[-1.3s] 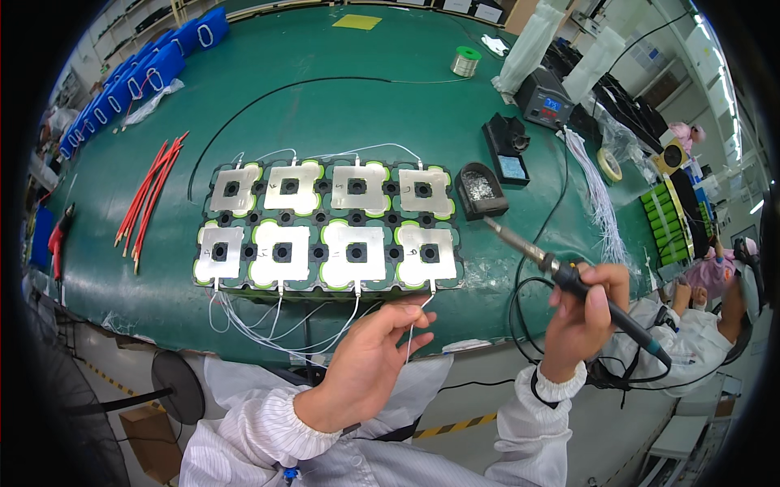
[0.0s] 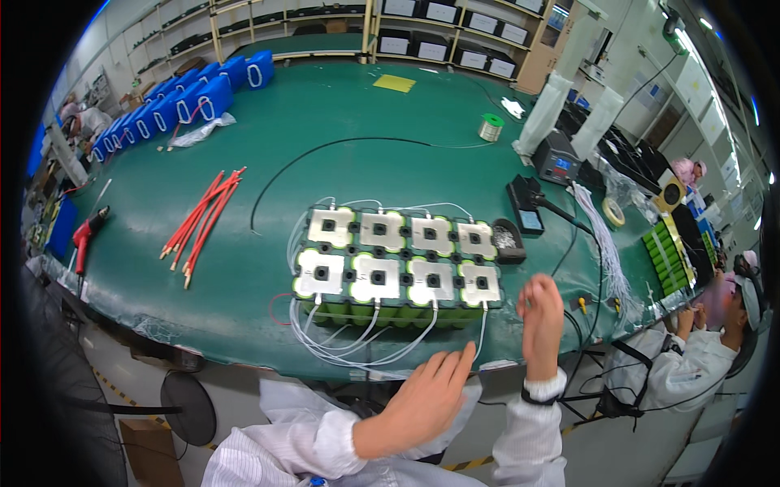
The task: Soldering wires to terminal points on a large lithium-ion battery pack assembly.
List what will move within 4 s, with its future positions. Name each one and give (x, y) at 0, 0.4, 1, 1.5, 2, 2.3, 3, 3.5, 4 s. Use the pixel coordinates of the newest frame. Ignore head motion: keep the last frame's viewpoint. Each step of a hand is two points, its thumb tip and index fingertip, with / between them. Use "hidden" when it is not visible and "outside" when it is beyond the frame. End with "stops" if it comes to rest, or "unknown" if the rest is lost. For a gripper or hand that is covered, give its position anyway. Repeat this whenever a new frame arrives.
green battery pack with white wires: (396, 268) (396, 268) (396, 268) (396, 268) (401, 271) (400, 268) (397, 289) (407, 290) (401, 260)
left hand: (457, 393)/(471, 354) (272, 287)/(270, 244) (320, 252)/(322, 232) (295, 301)/(306, 233) (311, 314)/(316, 217) (316, 322)/(316, 216) (309, 348)/(317, 262) (313, 305)/(330, 313) (335, 311)/(379, 311)
right hand: (535, 287)/(532, 281) (489, 342)/(507, 315) (445, 369)/(431, 366) (484, 351)/(509, 325) (461, 335)/(491, 295) (453, 339)/(485, 290) (468, 347)/(476, 278) (479, 234)/(469, 261) (401, 193)/(420, 226)

